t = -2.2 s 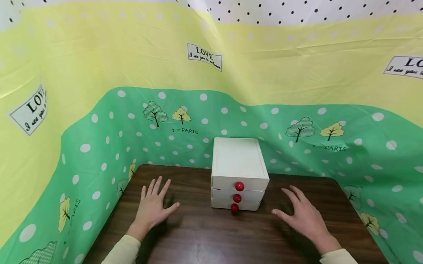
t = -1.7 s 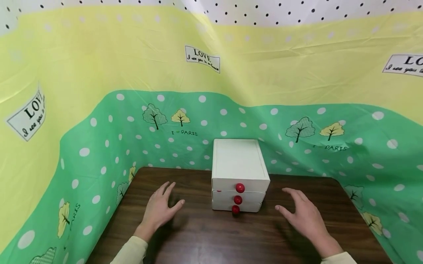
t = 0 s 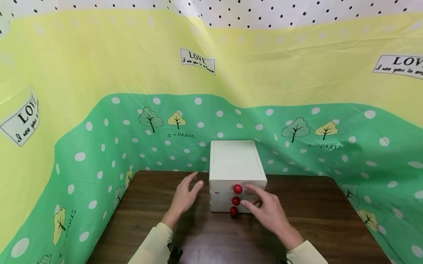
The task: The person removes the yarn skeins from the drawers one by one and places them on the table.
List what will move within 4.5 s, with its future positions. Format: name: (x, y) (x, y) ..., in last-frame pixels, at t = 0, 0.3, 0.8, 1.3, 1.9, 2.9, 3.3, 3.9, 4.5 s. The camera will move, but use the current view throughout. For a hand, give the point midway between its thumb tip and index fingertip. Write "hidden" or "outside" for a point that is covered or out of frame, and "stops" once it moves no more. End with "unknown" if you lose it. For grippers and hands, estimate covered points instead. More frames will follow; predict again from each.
white top drawer with red knob: (238, 186) (238, 186) (238, 186) (238, 186) (238, 186) (239, 193) (239, 197) (240, 203) (241, 208)
left hand: (206, 177) (209, 176) (214, 172) (218, 169) stops
right hand: (249, 196) (245, 196) (242, 193) (242, 191) (241, 192) (243, 205) (243, 212) (245, 221) (246, 231)

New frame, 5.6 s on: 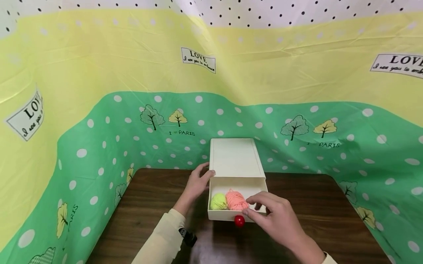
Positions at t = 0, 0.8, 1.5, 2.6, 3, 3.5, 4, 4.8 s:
coral pink yarn skein: (236, 201) (234, 200) (235, 200) (261, 184) (275, 181) (280, 186) (275, 197) (276, 203)
right hand: (252, 210) (244, 202) (249, 204) (273, 186) (287, 182) (293, 186) (287, 198) (288, 204)

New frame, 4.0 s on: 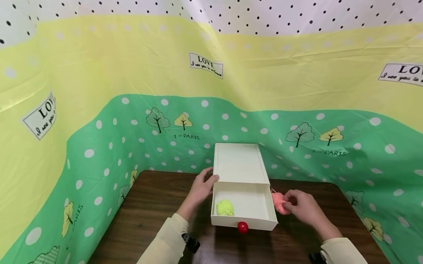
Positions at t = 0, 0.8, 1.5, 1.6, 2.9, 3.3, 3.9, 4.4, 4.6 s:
coral pink yarn skein: (281, 203) (282, 209) (287, 214) stops
right hand: (291, 205) (292, 211) (293, 205) (293, 204) (276, 196) (259, 200) (242, 205) (236, 209) (235, 211)

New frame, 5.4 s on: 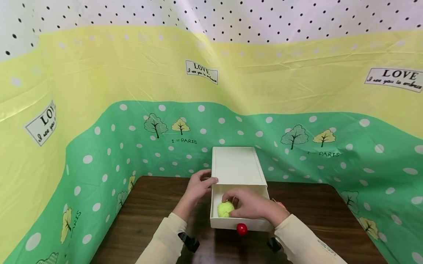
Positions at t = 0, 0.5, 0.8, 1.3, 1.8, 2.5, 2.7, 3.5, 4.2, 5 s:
neon yellow yarn skein: (225, 210) (231, 207) (239, 202) (261, 190) (279, 187) (292, 197) (294, 201) (296, 210) (297, 212) (298, 214)
right hand: (233, 212) (239, 208) (247, 202) (269, 191) (287, 187) (302, 198) (304, 202) (306, 212) (308, 215) (303, 205)

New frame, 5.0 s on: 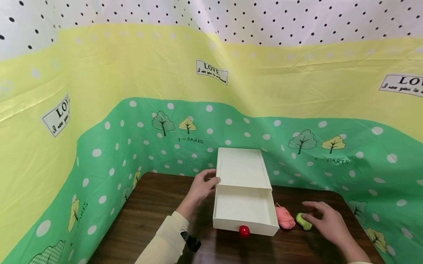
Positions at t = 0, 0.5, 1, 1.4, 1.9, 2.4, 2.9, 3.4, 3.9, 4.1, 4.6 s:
white top drawer with red knob: (245, 212) (245, 212) (245, 212) (245, 212) (245, 212) (245, 212) (244, 211) (245, 211) (245, 206) (245, 204) (244, 197)
right hand: (309, 211) (299, 204) (289, 206) (281, 214) (268, 226) (257, 236) (251, 239) (250, 236) (250, 225) (250, 220) (250, 207)

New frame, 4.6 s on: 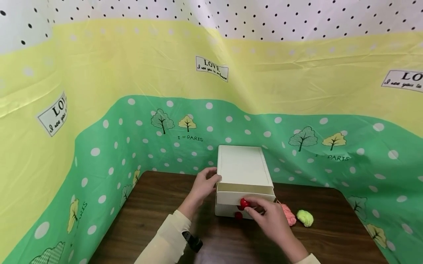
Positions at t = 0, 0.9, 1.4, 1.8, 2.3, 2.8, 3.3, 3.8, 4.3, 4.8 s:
white middle drawer with red knob: hidden (242, 203) (242, 203) (242, 203) (242, 203) (242, 203) (243, 207) (243, 211) (243, 214) (244, 218)
right hand: (251, 206) (250, 196) (254, 201) (253, 209) (249, 210) (247, 208) (247, 216) (248, 224) (247, 231) (249, 241)

